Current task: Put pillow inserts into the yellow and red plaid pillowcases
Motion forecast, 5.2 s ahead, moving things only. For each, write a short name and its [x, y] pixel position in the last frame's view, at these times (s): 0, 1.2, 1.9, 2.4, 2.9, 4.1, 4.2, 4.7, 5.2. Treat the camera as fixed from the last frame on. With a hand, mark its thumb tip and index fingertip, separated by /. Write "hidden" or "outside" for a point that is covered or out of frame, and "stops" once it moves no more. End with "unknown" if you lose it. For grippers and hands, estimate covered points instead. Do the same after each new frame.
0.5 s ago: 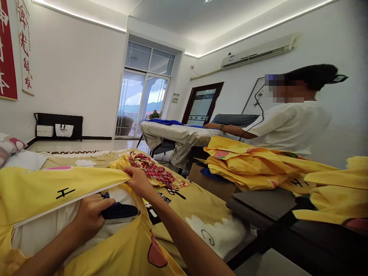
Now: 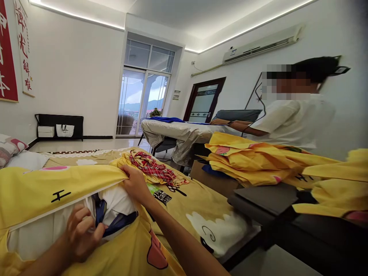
yellow rabbit-print pillowcase: [112, 257] [96, 260] [88, 266] [95, 271] [94, 261] stops
white pillow insert: [60, 226] [81, 233] [79, 225] [85, 225] [62, 213] [62, 218] [62, 219] [61, 219] [64, 216]
left hand: [98, 224]/[104, 225] [95, 199]/[97, 203] [100, 185]/[97, 188] [110, 171]/[111, 170] [122, 208]/[118, 215] [116, 210]/[116, 210] [117, 211]/[116, 209] [117, 212]/[117, 211] [124, 204]/[126, 203]
right hand: [125, 179]/[117, 176] [109, 181]/[106, 179] [107, 181]/[104, 179] [107, 180]/[104, 182] [106, 178]/[103, 178] unknown

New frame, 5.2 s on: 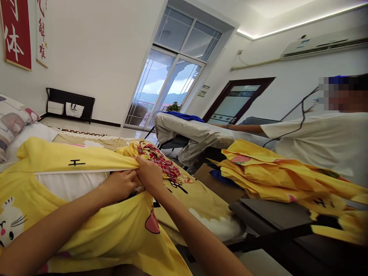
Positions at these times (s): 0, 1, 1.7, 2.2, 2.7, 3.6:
yellow rabbit-print pillowcase: [98, 226] [100, 220] [99, 217] [98, 215] stops
left hand: [132, 187]/[134, 186] [124, 176]/[126, 172] [123, 176]/[126, 173] [122, 181]/[123, 180] [124, 183]/[126, 182] [121, 172]/[124, 174]
right hand: [140, 165]/[138, 163] [132, 162]/[130, 158] [124, 157]/[121, 157] [123, 156]/[120, 152] [123, 160]/[120, 154] [125, 159]/[122, 153]

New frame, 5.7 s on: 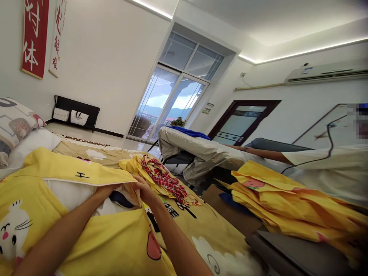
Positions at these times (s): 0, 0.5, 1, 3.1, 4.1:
yellow rabbit-print pillowcase: [95, 234] [96, 233] [97, 230] [92, 183] [95, 185]
white pillow insert: [75, 195] [75, 195] [76, 195] [103, 217] [103, 217]
right hand: [134, 187]/[124, 176] [125, 185]/[123, 180] [123, 180]/[122, 176] [136, 151]/[133, 153] unknown

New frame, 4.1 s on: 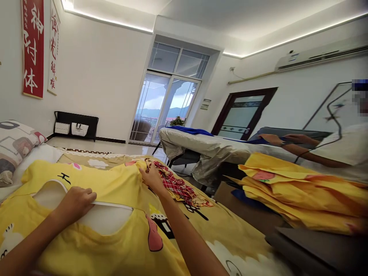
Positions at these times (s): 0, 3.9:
yellow rabbit-print pillowcase: [95, 195] [78, 200]
white pillow insert: [101, 219] [71, 228]
left hand: [89, 200]/[87, 204] [145, 247]/[149, 246]

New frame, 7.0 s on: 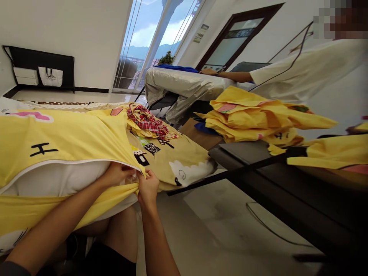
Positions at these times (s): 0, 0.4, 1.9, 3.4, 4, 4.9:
yellow rabbit-print pillowcase: [63, 146] [64, 150] [56, 162] [68, 163] [73, 166] [75, 153]
white pillow insert: [60, 179] [62, 178] [57, 144] [67, 131] [71, 138] [73, 122]
left hand: [134, 169]/[135, 165] [128, 188]/[139, 189] [106, 170]/[103, 166] outside [38, 150]/[33, 150] outside
right hand: [135, 168]/[139, 170] [136, 171]/[138, 173] [125, 165]/[124, 166] [150, 162]/[144, 159] unknown

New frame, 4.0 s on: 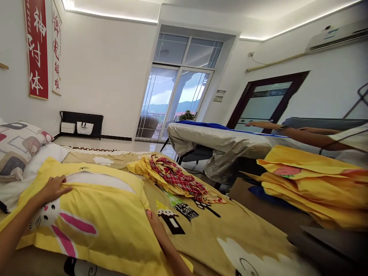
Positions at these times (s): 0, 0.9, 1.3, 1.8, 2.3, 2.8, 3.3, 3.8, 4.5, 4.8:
yellow rabbit-print pillowcase: [95, 211] [98, 197] [103, 204] [97, 205] [104, 202] [93, 214] [93, 214] [93, 201] [107, 190] [97, 201]
white pillow insert: [98, 181] [102, 168] [105, 179] [102, 179] [104, 165] [95, 184] [94, 184] [95, 175] [100, 165] [102, 160]
left hand: [71, 186]/[67, 186] [57, 153]/[53, 161] [63, 169]/[61, 172] [59, 175]/[63, 174] [54, 154]/[65, 152] [52, 183]/[60, 177] [58, 196]/[59, 194] [64, 175]/[61, 180] [56, 139]/[51, 146] [61, 165]/[52, 170]

